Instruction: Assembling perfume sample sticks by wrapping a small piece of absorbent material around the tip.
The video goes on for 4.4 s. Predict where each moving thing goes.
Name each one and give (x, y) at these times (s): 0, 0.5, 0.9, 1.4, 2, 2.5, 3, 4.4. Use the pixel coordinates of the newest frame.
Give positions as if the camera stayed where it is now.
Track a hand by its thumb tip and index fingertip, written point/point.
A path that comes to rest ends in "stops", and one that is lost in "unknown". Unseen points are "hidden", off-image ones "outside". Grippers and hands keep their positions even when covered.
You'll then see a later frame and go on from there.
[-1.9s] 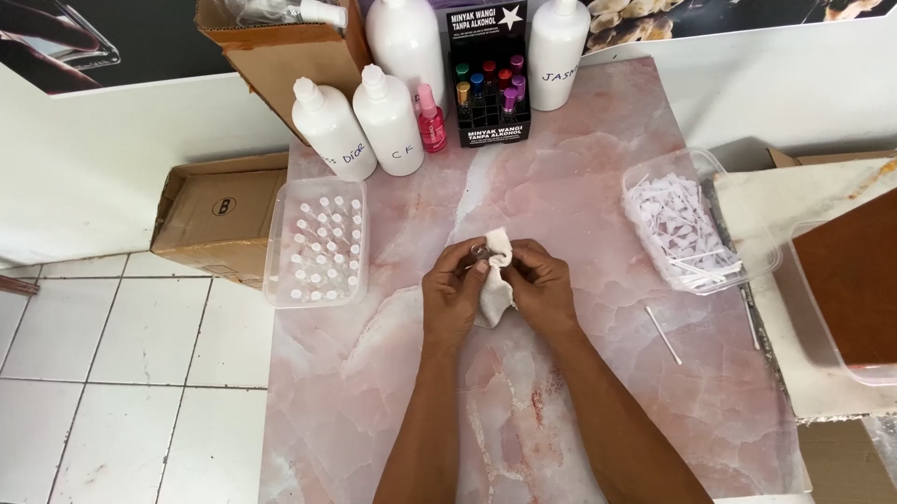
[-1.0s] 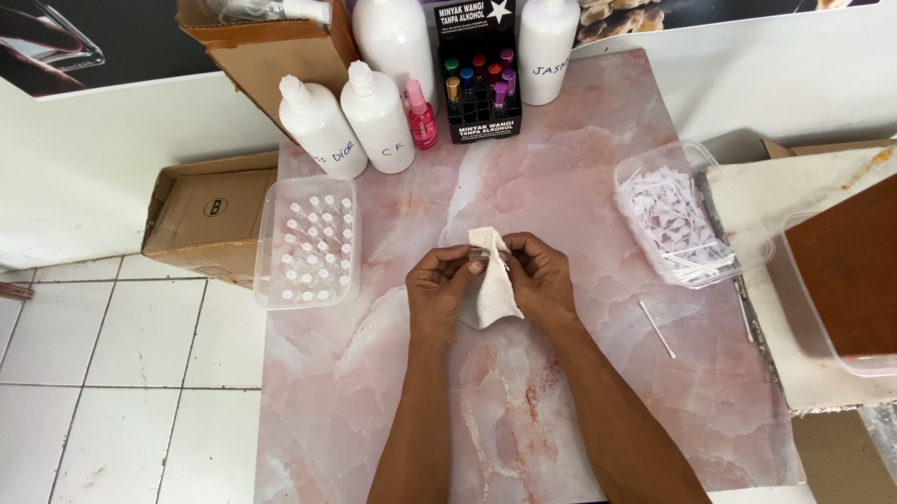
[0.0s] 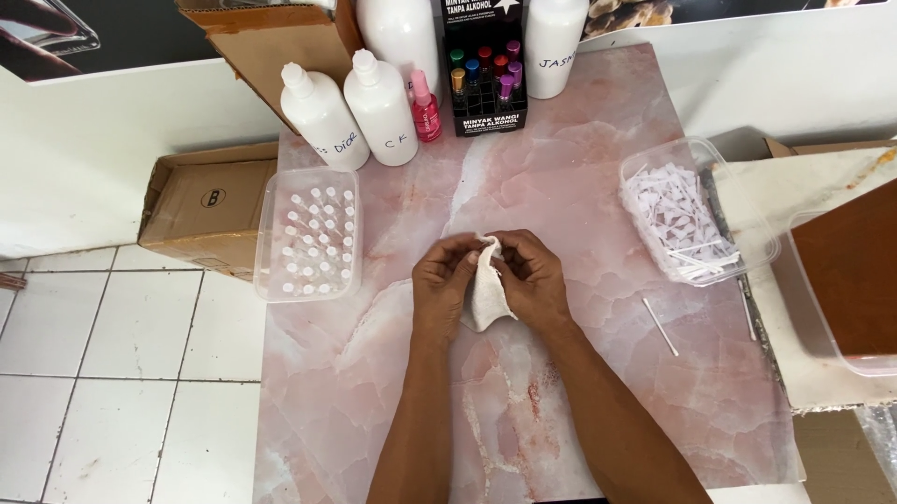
white cloth: (488, 288) (489, 280) (492, 278) (480, 262) (485, 276) (476, 277) (487, 274) (494, 284)
right hand: (488, 260)/(486, 234) (499, 253)/(521, 237) (494, 252)/(494, 246) (479, 264)/(483, 245) (481, 264)/(481, 245) (481, 262)/(485, 245) (491, 250)/(491, 244) (504, 241)/(492, 246)

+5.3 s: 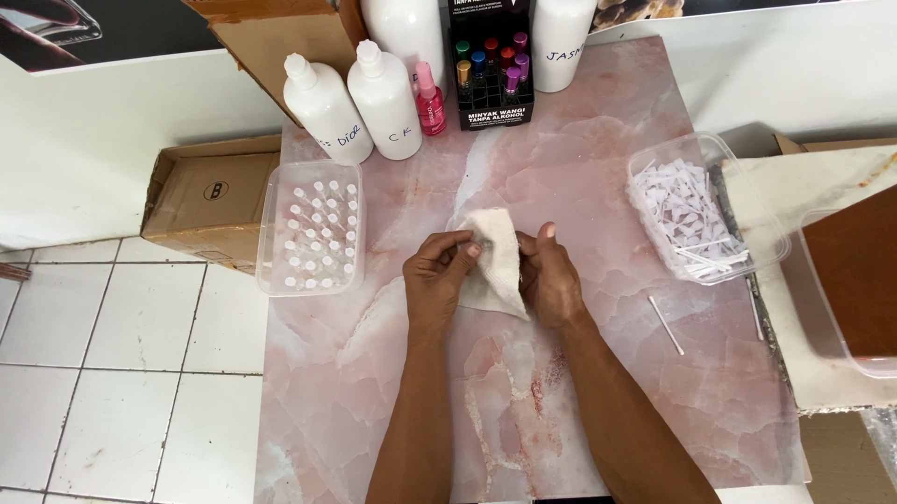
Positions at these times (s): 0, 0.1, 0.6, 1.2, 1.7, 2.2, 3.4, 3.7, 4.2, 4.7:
white cloth: (492, 266) (493, 267) (496, 273) (492, 280) (496, 278) (484, 280) (494, 273) (489, 276) (484, 267) (490, 290)
left hand: (478, 247)/(470, 234) (477, 245)/(471, 234) (477, 246)/(472, 233) (472, 246)/(475, 236) (483, 249)/(482, 245) (502, 268)/(489, 257) (484, 258)/(482, 239) (475, 252)/(470, 240) (477, 260)/(480, 245) (463, 249)/(483, 275)
right hand: (553, 221)/(485, 237) (536, 220)/(494, 236) (489, 254)/(485, 237) (491, 258)/(484, 248) (494, 254)/(485, 248) (505, 251)/(497, 256) (495, 250)/(483, 244) (487, 261)/(476, 251) (489, 264)/(480, 243) (479, 271)/(477, 246)

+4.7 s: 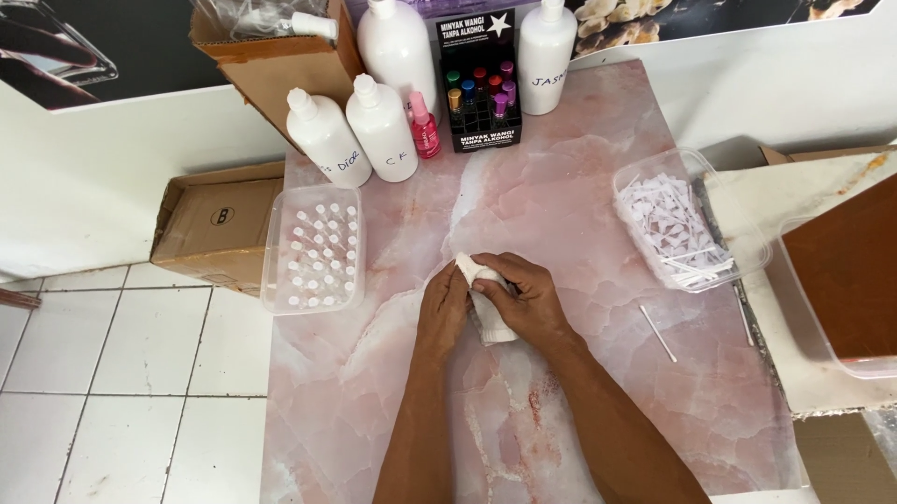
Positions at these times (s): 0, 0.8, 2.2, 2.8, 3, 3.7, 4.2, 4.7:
white cloth: (486, 301) (491, 292) (480, 286) (484, 293) (483, 294) (474, 283) (469, 288) (462, 294)
left hand: (460, 263)/(480, 287) (464, 258)/(476, 291) (463, 262)/(473, 258) (481, 269)/(473, 250) (471, 264)/(469, 248) (475, 270)/(479, 259) (489, 280)/(478, 262) (463, 272)/(457, 263)
right hand: (476, 283)/(473, 259) (498, 260)/(489, 254) (485, 269)/(480, 253) (482, 270)/(480, 262) (486, 264)/(485, 264) (486, 269)/(480, 254) (494, 260)/(490, 254) (481, 270)/(475, 259)

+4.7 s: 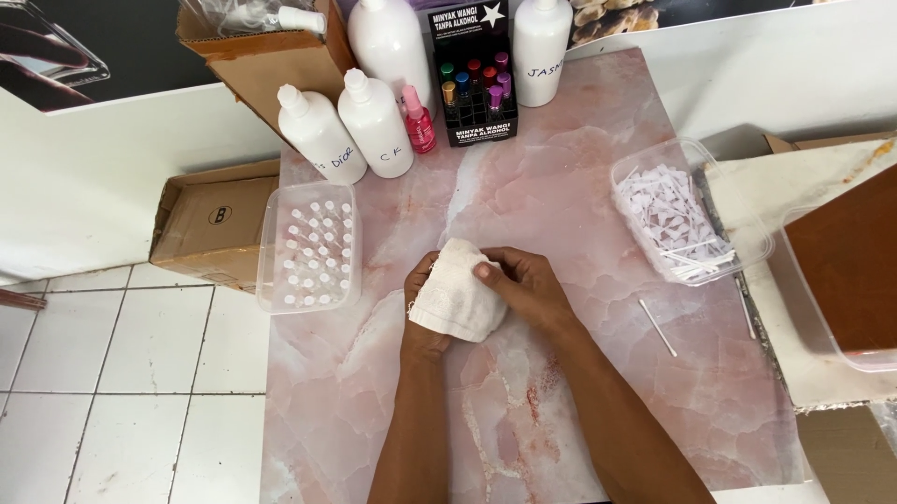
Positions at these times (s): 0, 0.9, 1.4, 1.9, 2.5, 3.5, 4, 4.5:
white cloth: (457, 291) (512, 238) (481, 267) (499, 259) (477, 281) (484, 287) stops
left hand: (458, 269)/(452, 259) (467, 262)/(461, 252) (475, 264)/(472, 255) (466, 261)/(460, 251) (466, 266)/(468, 256) (475, 272)/(472, 249) (473, 272)/(470, 255) (488, 273)/(476, 248)
right hand: (475, 267)/(470, 255) (503, 242)/(510, 230) (485, 268)/(488, 254) (514, 241)/(505, 243) (481, 265)/(474, 255) (489, 259)/(479, 258) stops

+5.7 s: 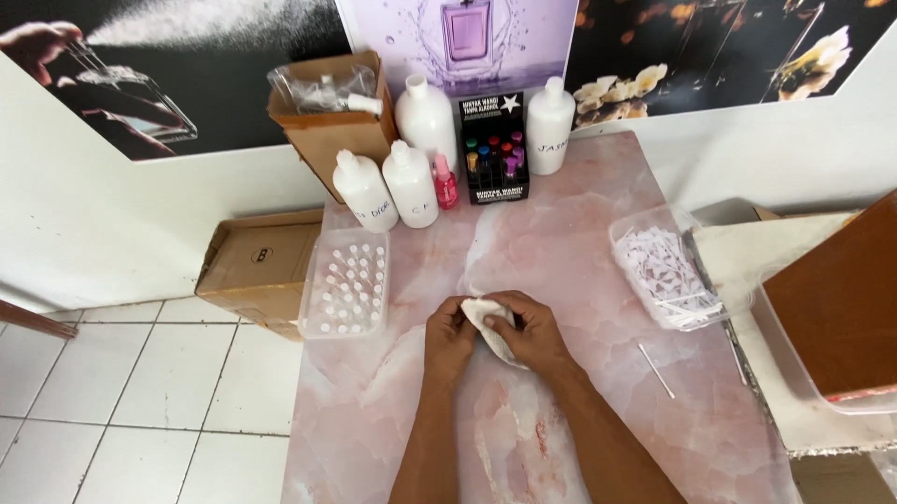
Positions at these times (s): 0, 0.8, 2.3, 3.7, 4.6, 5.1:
left hand: (479, 310)/(481, 302) (486, 304)/(483, 291) (484, 303)/(486, 296) (471, 288)/(483, 297) (485, 295)/(484, 284) (490, 296)/(493, 289)
right hand: (484, 319)/(483, 301) (493, 309)/(482, 292) (504, 298)/(500, 288) (490, 315)/(491, 285) (492, 303)/(491, 287) (495, 302)/(496, 294)

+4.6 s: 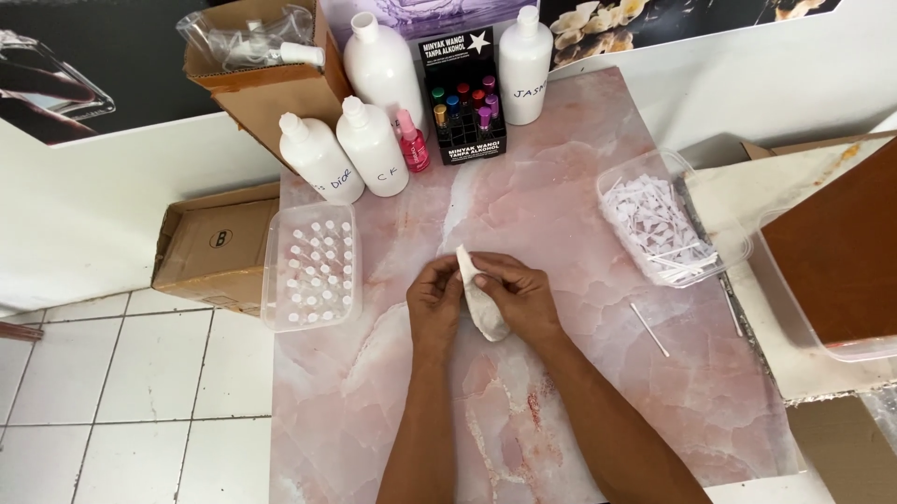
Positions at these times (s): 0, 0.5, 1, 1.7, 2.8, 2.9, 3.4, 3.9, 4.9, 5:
right hand: (472, 277)/(470, 259) (475, 275)/(475, 266) (476, 272)/(475, 265) (487, 273)/(478, 261) (483, 273)/(474, 267) (481, 275)/(470, 270) (484, 273)/(482, 266) (479, 275)/(473, 269) (480, 270)/(491, 249) (480, 272)/(478, 264)

